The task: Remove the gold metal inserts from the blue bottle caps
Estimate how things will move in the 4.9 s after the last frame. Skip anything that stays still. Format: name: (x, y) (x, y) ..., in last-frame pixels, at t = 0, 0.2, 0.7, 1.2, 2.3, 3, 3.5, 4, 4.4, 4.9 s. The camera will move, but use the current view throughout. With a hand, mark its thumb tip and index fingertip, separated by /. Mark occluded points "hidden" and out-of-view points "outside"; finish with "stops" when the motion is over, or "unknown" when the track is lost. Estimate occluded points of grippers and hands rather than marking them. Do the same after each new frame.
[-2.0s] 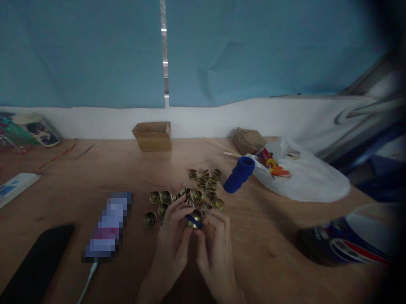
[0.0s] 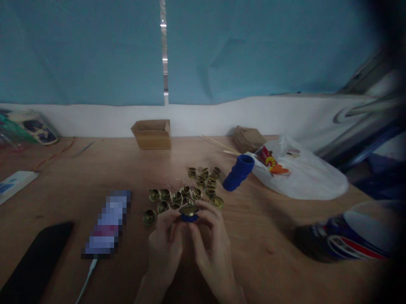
blue plastic cap ring: (189, 218) (188, 219) (191, 225) (190, 224) (193, 227) (193, 226) (176, 224) (185, 225) (193, 226) (195, 224)
gold metal insert: (189, 210) (188, 211) (191, 219) (191, 221) (193, 219) (193, 217) (190, 220) (188, 222) (186, 224) (193, 235)
left hand: (178, 220)/(178, 213) (178, 221)/(175, 214) (183, 228)/(179, 221) (179, 228)/(181, 236) (187, 231)/(187, 226) (186, 231)/(186, 229) (177, 216)/(172, 212) (179, 218)/(186, 223) (179, 223)/(185, 219) (194, 244)/(198, 229)
right hand: (197, 224)/(195, 215) (195, 226)/(197, 210) (201, 227)/(200, 217) (198, 230)/(198, 225) (201, 228)/(200, 227) (198, 227)/(199, 226) (221, 215)/(216, 201) (194, 254)/(181, 231) (207, 245)/(201, 243) (203, 235)/(202, 233)

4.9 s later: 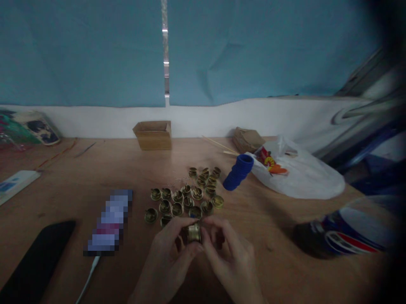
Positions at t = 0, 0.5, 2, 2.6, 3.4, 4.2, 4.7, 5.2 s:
blue plastic cap ring: (195, 220) (196, 218) hidden (181, 241) (203, 239) (248, 153) (245, 157) (245, 157)
gold metal insert: (194, 232) (199, 243) (188, 240) (206, 221) stops
left hand: (195, 240)/(199, 225) (197, 251)/(205, 232) (189, 250)/(189, 235) (185, 244)/(189, 233) (198, 245)/(202, 235) (181, 236)/(188, 235) stops
right hand: (204, 231)/(203, 229) (206, 237)/(206, 259) (191, 249)/(187, 229) (233, 230)/(229, 225) (211, 258)/(209, 229) (247, 155)/(250, 151) (243, 158)/(248, 155) (249, 163)/(261, 152)

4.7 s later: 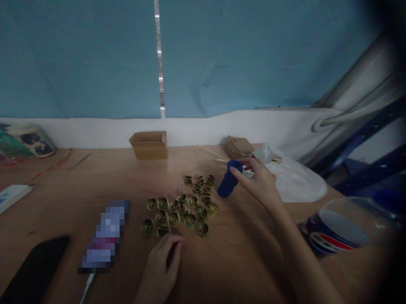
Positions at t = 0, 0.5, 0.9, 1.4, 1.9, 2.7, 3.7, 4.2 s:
left hand: (180, 244)/(186, 245) (179, 244)/(186, 245) (178, 243)/(185, 244) (166, 255)/(175, 251) (171, 237)/(148, 205) (185, 197)/(183, 194) unknown
right hand: (233, 167)/(238, 163) (239, 171)/(249, 161) (223, 233)/(219, 237) (220, 233)/(217, 236) (209, 236)/(214, 230) (210, 237)/(212, 233) stops

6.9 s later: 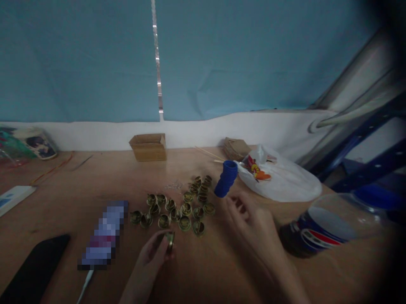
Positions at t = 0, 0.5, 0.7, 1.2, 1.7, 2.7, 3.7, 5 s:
blue plastic cap ring: (231, 165) (232, 164) (231, 164) (189, 227) (176, 243) (181, 246) (180, 251) (183, 245)
gold metal insert: (169, 241) (169, 241) (171, 243) (170, 243) (175, 243) (181, 250) (180, 252) (183, 250)
left hand: (168, 235)/(172, 232) (174, 244)/(175, 237) (175, 246)/(175, 238) (178, 250)/(174, 235) (169, 246)/(170, 224) (176, 244)/(181, 239) (176, 244)/(181, 243) (178, 248)/(181, 243)
right hand: (228, 199)/(226, 201) (226, 165)/(227, 158) (226, 165)/(227, 157) (190, 231)/(187, 213) (177, 253)/(173, 226) (190, 243)/(182, 233) (188, 251)/(181, 243) (194, 247)/(186, 239)

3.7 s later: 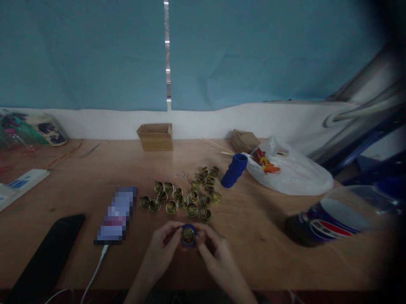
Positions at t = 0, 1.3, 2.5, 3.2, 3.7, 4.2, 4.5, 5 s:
blue plastic cap ring: (188, 235) (191, 229) (182, 229) (181, 229) (180, 228) (181, 247) (175, 243) (176, 220)
gold metal insert: (188, 236) (191, 234) (183, 227) (181, 225) (181, 225) (183, 252) (180, 240) (176, 219)
left hand: (185, 228)/(189, 228) (187, 232)/(190, 228) (187, 235)/(182, 220) (187, 232)/(182, 220) (182, 229)/(182, 220) (183, 238)/(186, 241) (187, 236)/(187, 249) (181, 224)/(175, 202)
right hand: (196, 235)/(189, 227) (202, 232)/(194, 225) (184, 174)/(184, 170) (176, 170)/(176, 166) (186, 189)/(187, 195) (187, 234)/(182, 239) (190, 236)/(190, 247) (206, 213)/(204, 229)

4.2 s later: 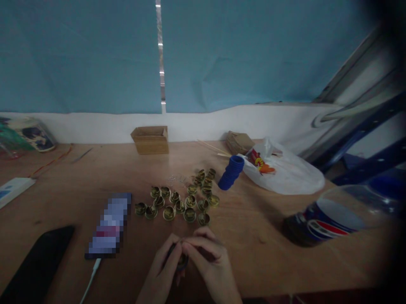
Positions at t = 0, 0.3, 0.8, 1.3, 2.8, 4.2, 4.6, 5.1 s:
blue plastic cap ring: (180, 256) (173, 252) (173, 228) (177, 233) (184, 241) (177, 238) (179, 243) (181, 242)
gold metal insert: (182, 261) (179, 248) (173, 227) (182, 232) (190, 239) (183, 238) stops
left hand: (181, 246)/(185, 248) (186, 244)/(186, 258) (179, 232)/(172, 208) (186, 238)/(179, 222) (193, 256)/(185, 228) (186, 250)/(188, 225) (175, 229)/(183, 225) (175, 225)/(181, 226)
right hand: (185, 242)/(181, 248) (189, 244)/(189, 256) (204, 219)/(203, 236) (198, 220)/(202, 233) (196, 230)/(200, 242) (190, 232)/(193, 248) (184, 227)/(190, 246) (186, 226)/(189, 246)

